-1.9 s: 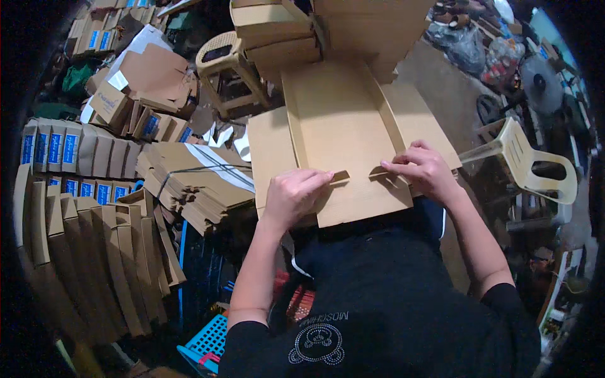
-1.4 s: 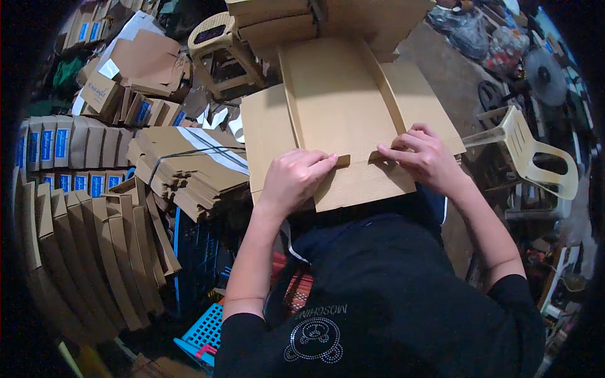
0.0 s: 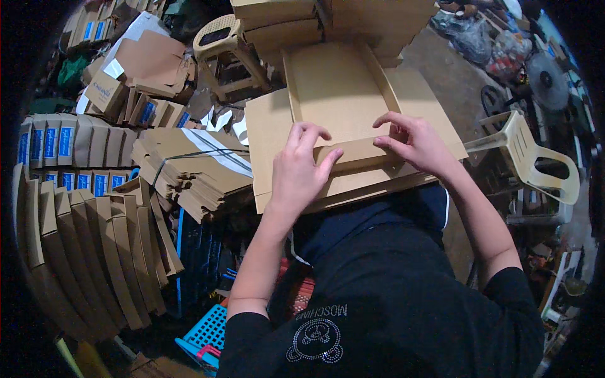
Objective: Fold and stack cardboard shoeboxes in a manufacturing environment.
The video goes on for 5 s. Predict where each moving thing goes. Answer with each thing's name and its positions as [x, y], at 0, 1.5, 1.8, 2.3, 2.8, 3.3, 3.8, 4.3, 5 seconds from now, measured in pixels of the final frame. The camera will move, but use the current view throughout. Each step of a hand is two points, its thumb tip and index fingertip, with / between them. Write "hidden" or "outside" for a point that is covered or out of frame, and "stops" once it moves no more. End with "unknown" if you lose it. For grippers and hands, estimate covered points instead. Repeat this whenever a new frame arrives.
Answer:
brown cardboard shoebox lid: [340, 106] [342, 108] [341, 108] [347, 110] [348, 120] [353, 122] [353, 127] [369, 141] [344, 137]
left hand: [337, 146]/[326, 135] [345, 167]/[327, 166] [343, 166]/[326, 166] [363, 190]/[362, 163] [316, 161]/[306, 133] [311, 157]/[311, 144] [332, 193]/[319, 178] [320, 163]/[318, 151] [278, 166]/[281, 157]
right hand: [376, 141]/[382, 132] [381, 160]/[396, 156] [386, 157]/[400, 152] [381, 176]/[393, 151] [400, 191]/[412, 170] [403, 189]/[406, 166] [426, 152]/[418, 144] [378, 208]/[370, 201] [401, 195]/[395, 173]

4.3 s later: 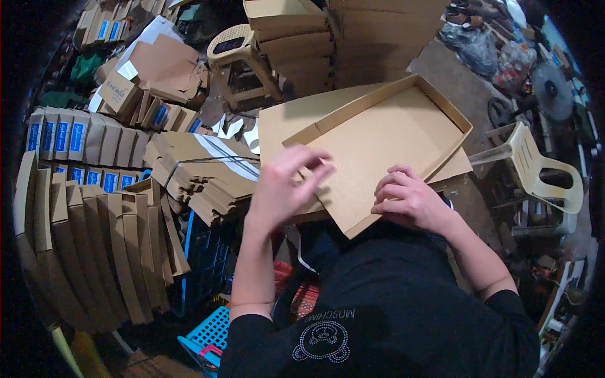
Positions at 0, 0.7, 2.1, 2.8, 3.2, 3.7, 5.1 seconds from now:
brown cardboard shoebox lid: [376, 151] [352, 148] [352, 130] [350, 124] [351, 122] [351, 120] [349, 116]
left hand: [328, 172]/[326, 160] [287, 174]/[291, 165] [327, 168]/[333, 159] [342, 188]/[345, 167] [340, 217]/[344, 163] [342, 210]/[343, 163] [344, 171]/[347, 163]
right hand: [383, 217]/[376, 210] [405, 204]/[400, 183] [406, 157]/[404, 142] [405, 167]/[393, 154] [411, 169]/[393, 155] [402, 186]/[393, 156] [388, 165]/[386, 154]

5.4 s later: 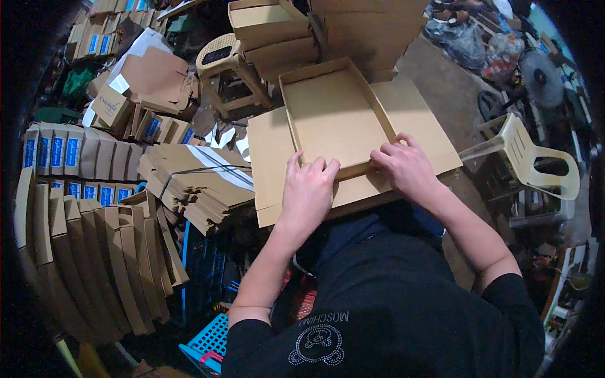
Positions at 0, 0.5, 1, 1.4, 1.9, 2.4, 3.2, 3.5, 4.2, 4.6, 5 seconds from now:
brown cardboard shoebox lid: [336, 120] [336, 121] [336, 123] [348, 125] [348, 129] [345, 130] [344, 131] [344, 131] [343, 132] [343, 131] [348, 135]
left hand: [333, 177]/[330, 172] [331, 177]/[330, 175] [340, 182]/[335, 177] [337, 182]/[330, 174] [349, 192]/[343, 179] [356, 203]/[354, 190] [356, 200]/[352, 189] [355, 199]/[351, 189] [358, 201]/[352, 189] [368, 207]/[359, 192] [368, 222]/[352, 197]
right hand: [383, 165]/[377, 159] [380, 165]/[384, 162] [383, 170]/[384, 165] [378, 180]/[379, 173] [364, 199]/[365, 179] [367, 204]/[361, 177] [384, 201]/[366, 169] [385, 201]/[372, 182] [481, 178]/[474, 171] [389, 201]/[386, 175] [372, 209]/[377, 185]

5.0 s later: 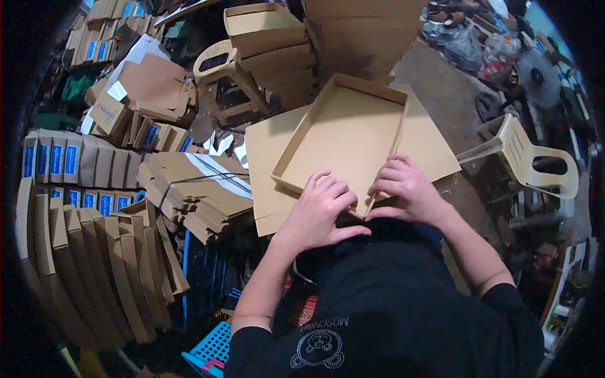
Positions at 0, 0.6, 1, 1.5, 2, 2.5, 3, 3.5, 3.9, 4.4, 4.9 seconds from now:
brown cardboard shoebox lid: [344, 143] [350, 147] [341, 149] [357, 140] [351, 146] [343, 145] [341, 147] [360, 109] [347, 60] hidden hidden
left hand: [366, 229]/[349, 205] [316, 198]/[301, 186] [322, 197]/[315, 191] [261, 164]/[238, 147] [281, 179]/[248, 156] [317, 189]/[307, 168] [325, 201]/[314, 195] [263, 156]/[243, 136] [334, 161]/[312, 136] [336, 156]/[316, 132] [337, 147]/[318, 125]
right hand: [370, 216]/[374, 191] [396, 178]/[399, 166] [400, 185]/[407, 174] [422, 170]/[422, 157] [423, 168]/[419, 160] [412, 169]/[413, 162] [409, 170]/[407, 161] [433, 146]/[433, 140] [447, 118]/[447, 112] unknown

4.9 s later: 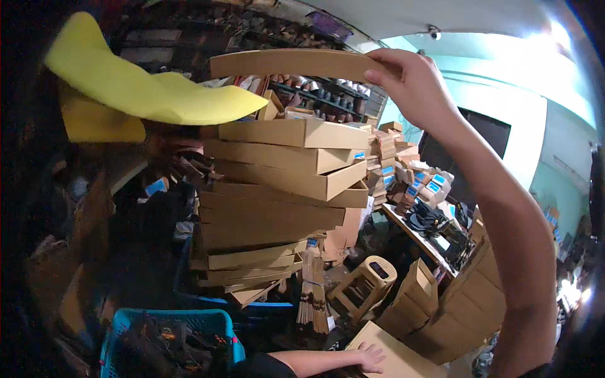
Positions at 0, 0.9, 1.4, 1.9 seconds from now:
brown cardboard shoebox lid: [302, 64] [290, 111] [292, 110] [314, 112]
right hand: [370, 72]/[369, 57] [337, 125]/[345, 102] [339, 127]/[349, 101] [414, 164]/[423, 105]

